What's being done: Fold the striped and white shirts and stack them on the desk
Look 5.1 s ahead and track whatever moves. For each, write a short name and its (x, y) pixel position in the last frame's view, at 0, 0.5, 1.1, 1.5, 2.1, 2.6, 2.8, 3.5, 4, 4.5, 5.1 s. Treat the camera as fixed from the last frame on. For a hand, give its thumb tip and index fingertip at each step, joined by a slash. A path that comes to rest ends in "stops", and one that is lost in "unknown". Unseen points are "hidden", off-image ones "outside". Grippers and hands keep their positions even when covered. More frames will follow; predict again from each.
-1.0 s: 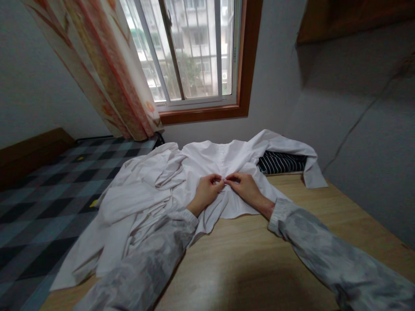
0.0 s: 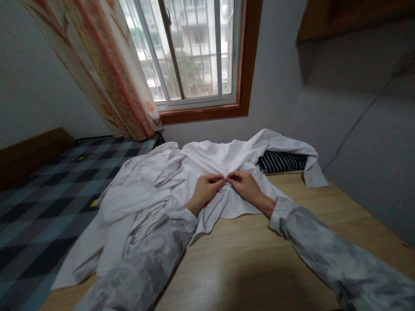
left hand: (226, 181)/(225, 179) (225, 180)/(222, 180) (225, 182)/(225, 182) (224, 181)/(223, 182) (223, 178)/(222, 174) (220, 187)/(218, 188) (222, 177)/(219, 179) (225, 179)/(224, 182) (229, 182)/(226, 179) (229, 181)/(228, 182) (229, 183)/(228, 187)
right hand: (226, 179)/(225, 180) (227, 179)/(225, 180) (228, 180)/(224, 181) (229, 180)/(226, 181) (230, 178)/(225, 167) (233, 177)/(235, 182) (233, 171)/(235, 177) (228, 178)/(230, 175) (227, 179)/(227, 181) stops

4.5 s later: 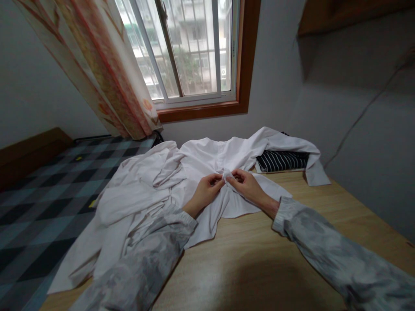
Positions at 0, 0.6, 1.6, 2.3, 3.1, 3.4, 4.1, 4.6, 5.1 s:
left hand: (228, 181)/(227, 181) (229, 183)/(227, 187) (226, 180)/(223, 178) (227, 183)/(226, 181) (226, 180)/(225, 182) (224, 180)/(224, 181) (230, 191)/(220, 187) (214, 175)/(210, 180) (221, 197)/(219, 193)
right hand: (226, 179)/(227, 179) (226, 178)/(228, 181) (228, 178)/(228, 181) (227, 180)/(225, 180) (228, 180)/(228, 181) (230, 181)/(231, 184) (233, 182)/(236, 177) (239, 174)/(244, 177) (239, 178)/(238, 177)

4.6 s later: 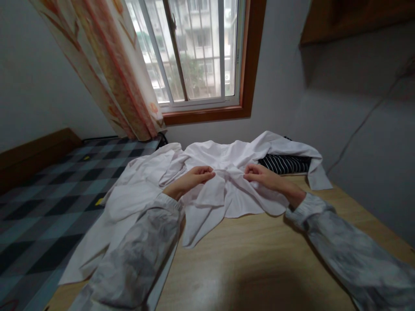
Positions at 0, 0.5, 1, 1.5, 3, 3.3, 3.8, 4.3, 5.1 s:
white button-up shirt: (229, 175) (229, 174) (229, 177) (226, 178) (229, 189) (219, 198) (203, 202) (209, 208) (202, 206)
left hand: (218, 176)/(214, 181) (224, 197)/(222, 194) (222, 202)/(209, 206) (192, 172)/(186, 166) (220, 192)/(220, 192) (200, 202)/(202, 203) (175, 179)/(182, 174) (204, 175)/(207, 177) (170, 171)/(176, 169)
right hand: (243, 176)/(247, 179) (242, 180)/(241, 178) (244, 200)/(247, 203) (269, 158)/(276, 147) (245, 181)/(239, 183) (239, 171)/(228, 161) (228, 169)/(225, 171) (227, 187)/(224, 178) (224, 161)/(225, 161)

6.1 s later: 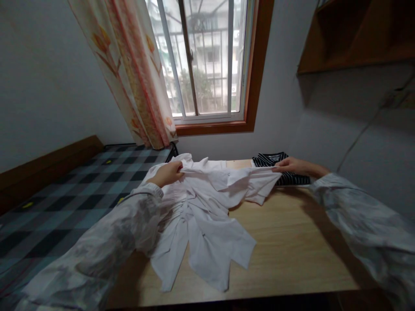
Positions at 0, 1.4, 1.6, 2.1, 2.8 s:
white button-up shirt: (214, 200) (231, 172) (231, 176) (236, 181) (235, 184)
right hand: (272, 172)/(278, 176) (300, 135)/(301, 137) (291, 140)/(291, 142) (267, 191)/(267, 187) (274, 169)/(269, 165)

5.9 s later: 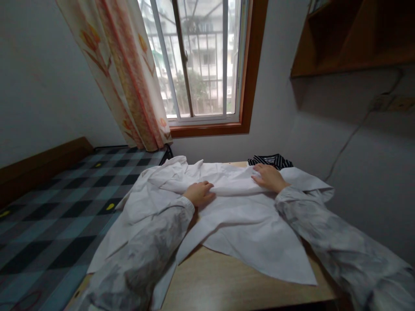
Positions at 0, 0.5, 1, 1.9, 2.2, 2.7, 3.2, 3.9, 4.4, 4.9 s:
white button-up shirt: (241, 213) (235, 218) (232, 217) stops
left hand: (213, 194)/(213, 191) (214, 185)/(211, 185) (219, 182)/(221, 174) (213, 173)/(212, 175) (214, 173)/(215, 174) (216, 178)/(217, 176) (211, 173)/(211, 180) (213, 172)/(215, 180) (221, 173)/(220, 180) (225, 184)/(221, 184)
right hand: (253, 176)/(253, 171) (246, 173)/(246, 170) (242, 178)/(239, 177) (240, 176)/(241, 176) (245, 172)/(246, 172) (247, 171)/(248, 169) (243, 173)/(243, 178) (242, 176)/(244, 178) (244, 175)/(240, 171) (240, 181)/(235, 177)

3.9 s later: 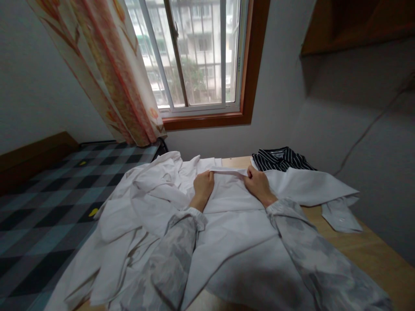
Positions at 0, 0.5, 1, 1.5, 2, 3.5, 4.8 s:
white button-up shirt: (233, 225) (234, 225) (234, 225) (235, 226) (235, 224) (238, 209) (243, 209)
left hand: (211, 170)/(213, 179) (220, 172)/(220, 179) (226, 185)/(221, 185) (220, 176)/(218, 180) (216, 168)/(211, 175) (177, 179)/(172, 176) unknown
right hand: (246, 175)/(248, 177) (247, 173)/(243, 168) (243, 181)/(237, 176) (244, 168)/(243, 170) (245, 173)/(247, 177) unknown

